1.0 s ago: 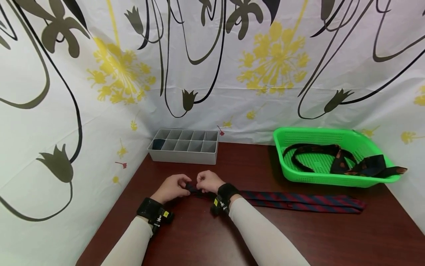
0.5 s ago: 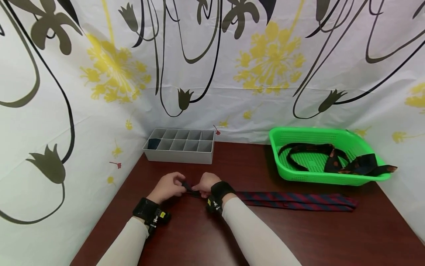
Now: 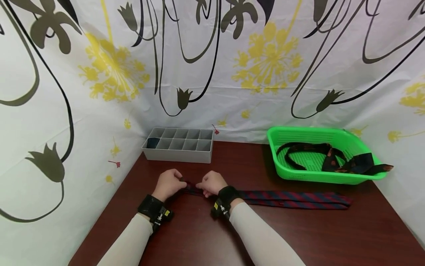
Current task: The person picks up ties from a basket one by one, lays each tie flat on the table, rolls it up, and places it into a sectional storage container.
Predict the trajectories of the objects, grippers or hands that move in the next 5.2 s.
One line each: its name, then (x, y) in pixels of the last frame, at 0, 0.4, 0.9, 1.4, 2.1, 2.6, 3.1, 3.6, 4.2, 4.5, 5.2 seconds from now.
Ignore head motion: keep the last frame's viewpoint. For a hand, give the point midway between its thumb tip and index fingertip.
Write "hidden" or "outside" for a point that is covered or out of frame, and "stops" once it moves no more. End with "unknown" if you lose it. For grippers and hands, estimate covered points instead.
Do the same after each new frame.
left hand: (184, 182) (196, 187) (196, 185) (193, 184) (193, 184) (191, 182) (201, 189) (203, 189) (203, 193) (205, 189) (199, 185)
right hand: (201, 190) (204, 190) (203, 190) (206, 190) (205, 190) (209, 192) (209, 190) (207, 190) (208, 193) stops

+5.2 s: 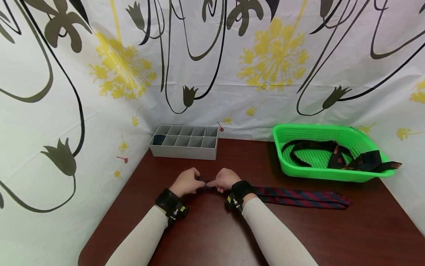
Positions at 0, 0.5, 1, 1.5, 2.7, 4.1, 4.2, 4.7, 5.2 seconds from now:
red and navy striped tie: (274, 195) (268, 195) (270, 197) (269, 196) (266, 196) (272, 195) (278, 195) (236, 184) (233, 185)
left hand: (204, 181) (202, 177) (210, 181) (206, 181) (209, 179) (216, 183) (219, 184) (236, 186) (234, 190)
right hand: (215, 188) (216, 187) (218, 184) (221, 186) (222, 186) (226, 185) (229, 185) (247, 187) (238, 188)

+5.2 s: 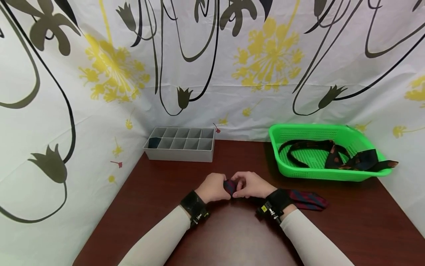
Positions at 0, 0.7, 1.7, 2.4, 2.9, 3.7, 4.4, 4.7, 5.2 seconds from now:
red and navy striped tie: (230, 187) (231, 185) (233, 185) (235, 182) (234, 182) (240, 188) (242, 188) (241, 188) (240, 185)
left hand: (231, 193) (232, 191) (235, 190) (234, 188) (234, 188) (229, 184) (226, 182) (223, 181) (222, 182)
right hand: (235, 191) (238, 192) (240, 189) (241, 187) (240, 187) (260, 187) (266, 190) (268, 190) (265, 188)

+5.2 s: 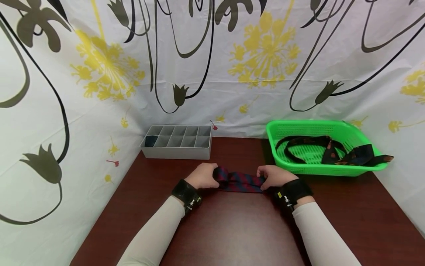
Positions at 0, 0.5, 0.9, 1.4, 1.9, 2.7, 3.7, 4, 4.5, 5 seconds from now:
red and navy striped tie: (238, 182) (229, 181) (228, 180) (226, 179) (227, 180) (225, 179) (227, 183) stops
left hand: (220, 180) (224, 180) (222, 178) (222, 179) (224, 182) (225, 180) (226, 188) stops
right hand: (262, 185) (242, 178) (244, 181) (245, 186) (241, 189) (237, 187) (235, 185) (238, 186) (238, 185) (236, 183)

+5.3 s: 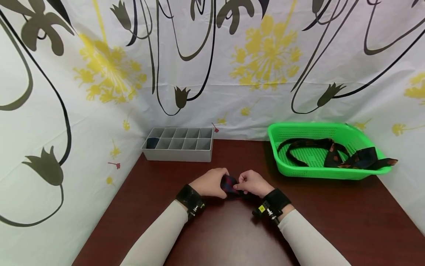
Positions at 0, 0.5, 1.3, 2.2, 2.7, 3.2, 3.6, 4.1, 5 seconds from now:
red and navy striped tie: (229, 185) (230, 184) (230, 182) (234, 183) (233, 185) (234, 187) (231, 183) (228, 188) (225, 171)
left hand: (230, 188) (231, 188) (232, 185) (235, 189) (238, 189) (239, 191) (233, 188) (232, 183) (231, 171)
right hand: (240, 188) (241, 186) (244, 189) (245, 185) (244, 189) (245, 188) (244, 188) (241, 192) (237, 177)

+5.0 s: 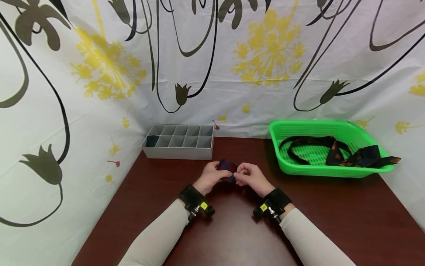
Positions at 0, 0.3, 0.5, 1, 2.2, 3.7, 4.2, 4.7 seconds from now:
red and navy striped tie: (227, 170) (214, 156) (176, 137) (163, 136) (166, 136) (167, 141) stops
left hand: (232, 169) (213, 155) (178, 136) (162, 138) (165, 140) (256, 155) (278, 160) (279, 159)
right hand: (239, 175) (240, 171) (241, 171) (240, 171) (239, 173) (300, 149) unknown

